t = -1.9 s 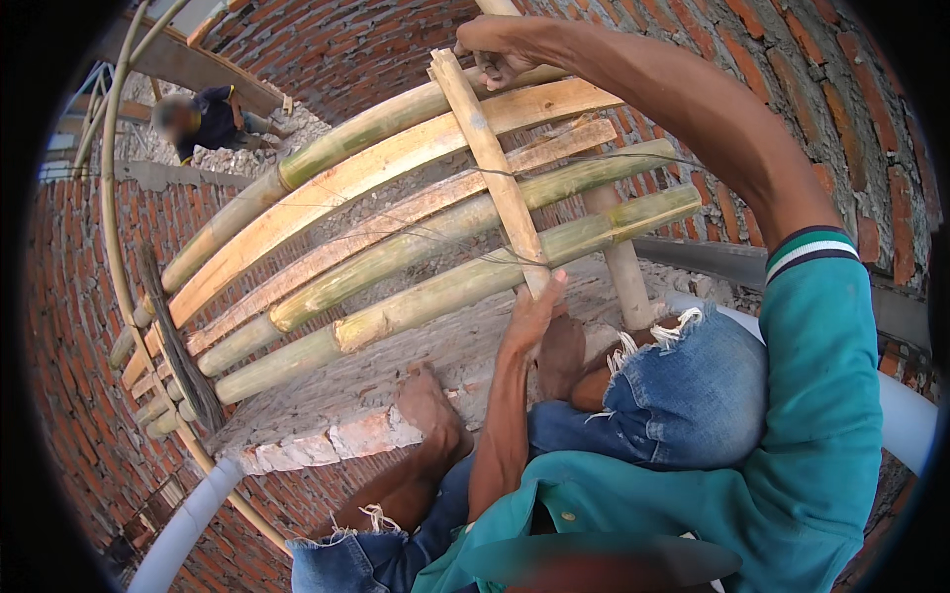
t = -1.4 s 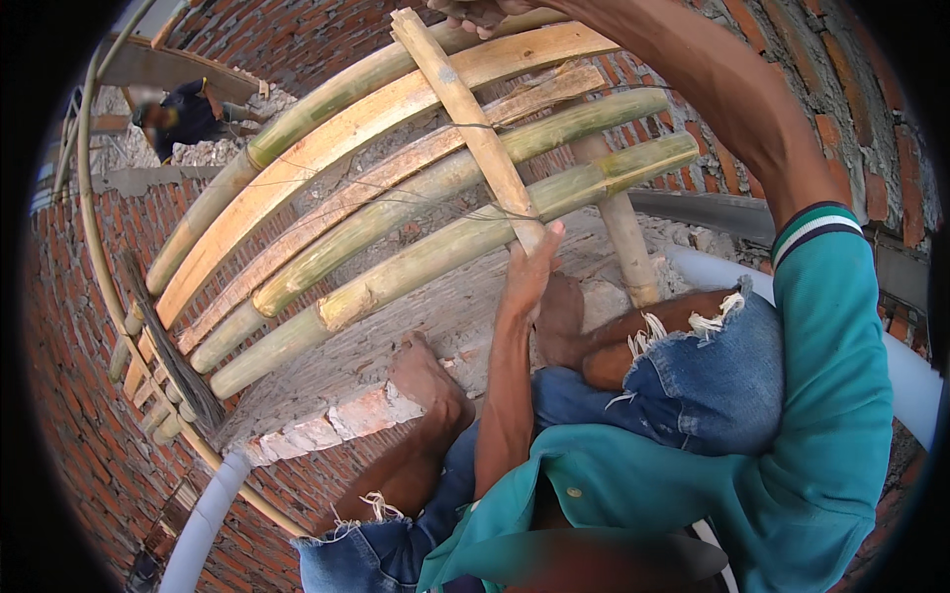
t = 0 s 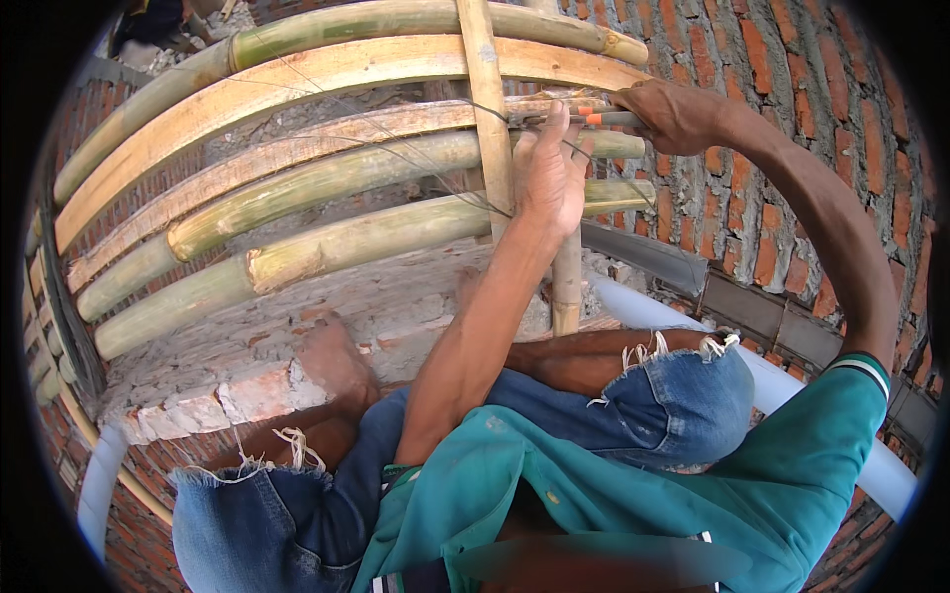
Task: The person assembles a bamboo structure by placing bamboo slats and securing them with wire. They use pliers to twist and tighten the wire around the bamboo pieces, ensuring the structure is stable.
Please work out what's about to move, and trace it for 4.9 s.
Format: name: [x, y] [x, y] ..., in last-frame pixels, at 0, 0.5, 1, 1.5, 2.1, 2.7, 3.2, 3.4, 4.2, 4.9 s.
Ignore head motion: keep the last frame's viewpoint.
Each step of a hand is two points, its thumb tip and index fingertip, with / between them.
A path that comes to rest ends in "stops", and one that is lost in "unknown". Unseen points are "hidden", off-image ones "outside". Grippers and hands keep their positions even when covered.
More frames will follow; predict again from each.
metal pliers with orange-banded grey handles: [591, 116] [587, 102] [536, 55] [598, 109] [551, 48] [564, 43] [543, 58] [541, 65] [537, 53] [534, 52]
left hand: [553, 103]/[560, 106] [525, 77]/[567, 73] [491, 58]/[511, 41] [545, 74]/[553, 96] [519, 42]/[520, 47] [532, 43]/[533, 47] [517, 61]/[510, 63] [517, 61]/[510, 60] [508, 50]/[499, 51] [508, 53]/[500, 53]
right hand: [636, 117]/[621, 99] [633, 92]/[617, 64] [555, 12]/[546, 3] [667, 138]/[665, 128] [566, 9]/outside [577, 4]/outside [547, 25]/[558, 7] [535, 21]/[548, 3] [551, 14]/[549, 4] [565, 8]/[553, 2]

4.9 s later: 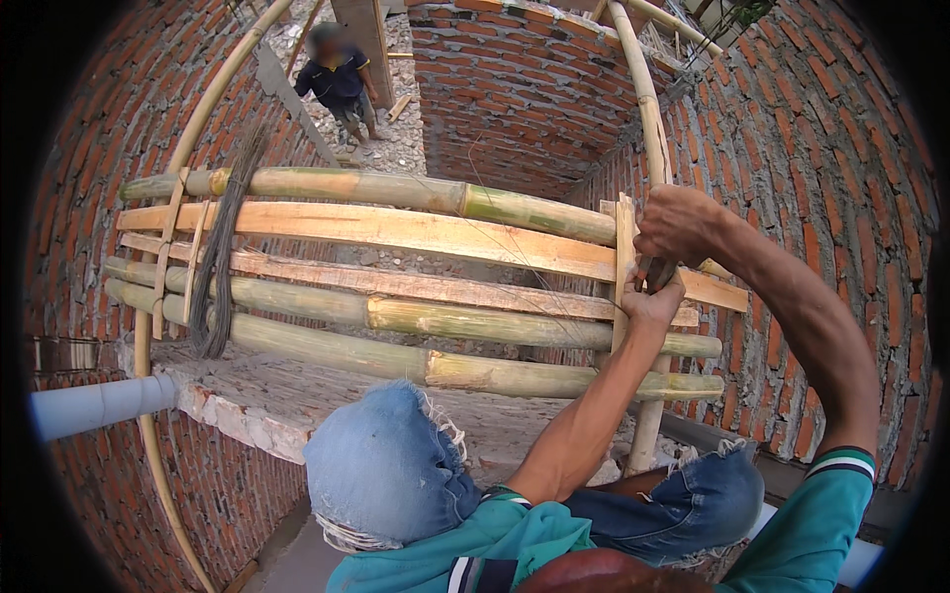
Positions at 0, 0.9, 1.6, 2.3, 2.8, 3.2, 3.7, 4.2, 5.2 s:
metal pliers with orange-banded grey handles: [656, 271] [670, 254] [661, 264] [651, 274] [639, 268] [678, 266] [697, 328] [701, 370] [700, 341]
left hand: [637, 267]/[633, 266] [329, 525]/[318, 517] [412, 521]/[399, 508] [496, 375]/[524, 344] [614, 290]/[602, 242] [694, 288]/[679, 276] [703, 323]/[703, 309] [699, 374]/[694, 358] [703, 343]/[704, 338]
right hand: [681, 243]/[675, 239] [691, 214]/[674, 209] [694, 216]/[687, 203] [671, 236]/[670, 232] [671, 231]/[665, 220] [684, 251]/[684, 240] [740, 323]/[736, 314] [695, 396]/[708, 383] [723, 354]/[734, 336]

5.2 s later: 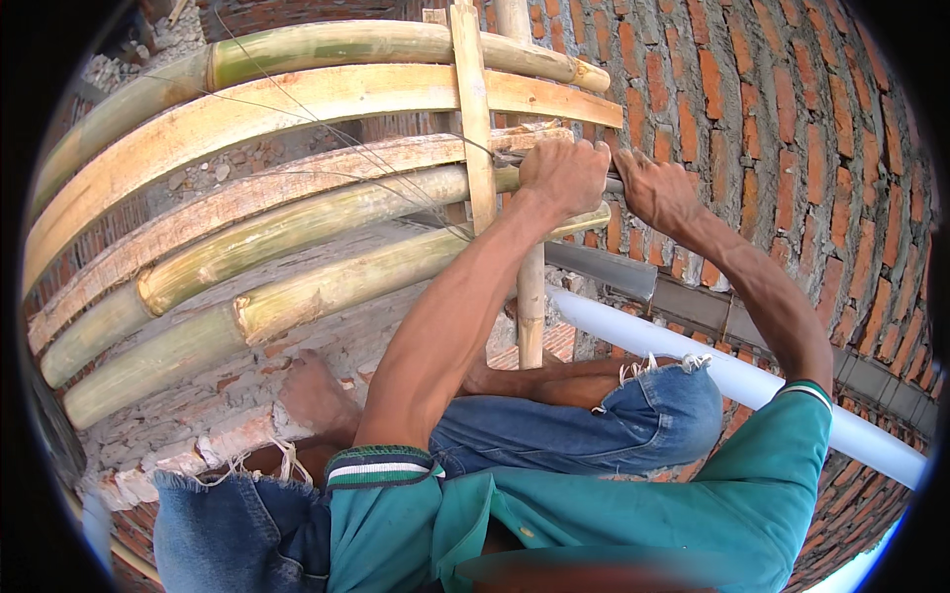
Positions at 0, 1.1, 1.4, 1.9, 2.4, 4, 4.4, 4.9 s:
metal pliers with orange-banded grey handles: [582, 168] [577, 159] [577, 160] [573, 157] [567, 159] [556, 178] [548, 184] [554, 192]
left hand: [588, 170]/[588, 164] [587, 156]/[590, 148] [592, 149]/[590, 145] [584, 155]/[581, 150] [581, 164]/[584, 153] [552, 175]/[556, 182] [529, 185]/[534, 182] [524, 184]/[528, 186]
right hand: [615, 182]/[625, 161] [625, 176]/[626, 166] [625, 172]/[628, 147] [625, 174]/[628, 148] [619, 174]/[617, 159] [590, 196]/[598, 190] [586, 224]/[587, 212] [580, 234]/[565, 210]

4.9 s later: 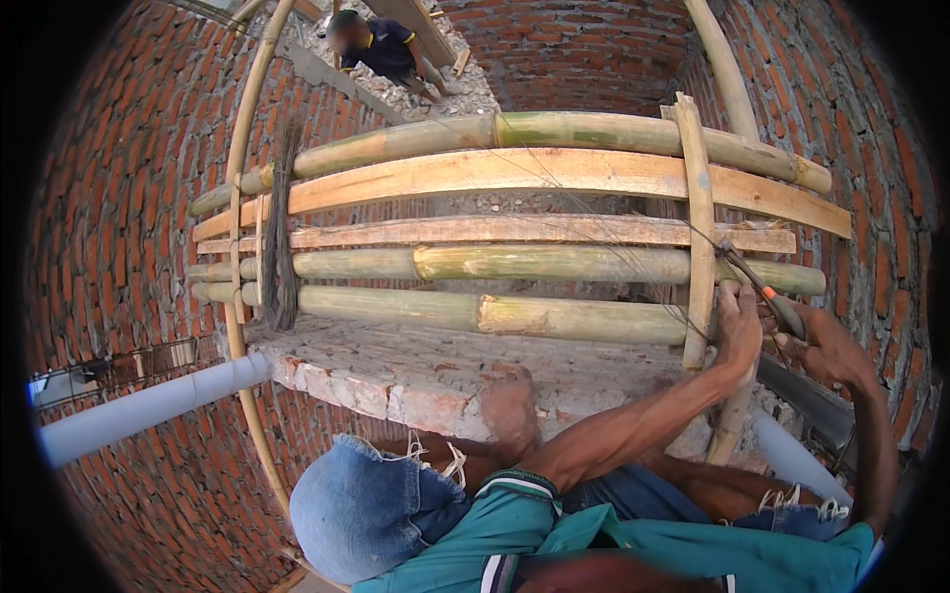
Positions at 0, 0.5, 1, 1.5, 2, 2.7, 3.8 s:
metal pliers with orange-banded grey handles: [766, 292] [771, 268] [772, 263] [781, 268] [772, 279] [775, 232] [771, 224]
thin strand of tie wire: hidden [766, 371] [759, 368] [765, 367] [677, 246] [660, 239] [620, 236]
left hand: [748, 284]/[752, 288] [742, 286]/[744, 269] [738, 292]/[742, 279] [745, 290]/[749, 278] [575, 154]/[572, 140] [627, 165]/[634, 147] [578, 150]/[573, 162]
right hand: [780, 339]/[775, 314] [802, 307]/[794, 281] [815, 295]/[805, 266] [804, 294]/[803, 283] [768, 316]/[759, 331] [765, 282]/[796, 254] [743, 231]/[743, 231]

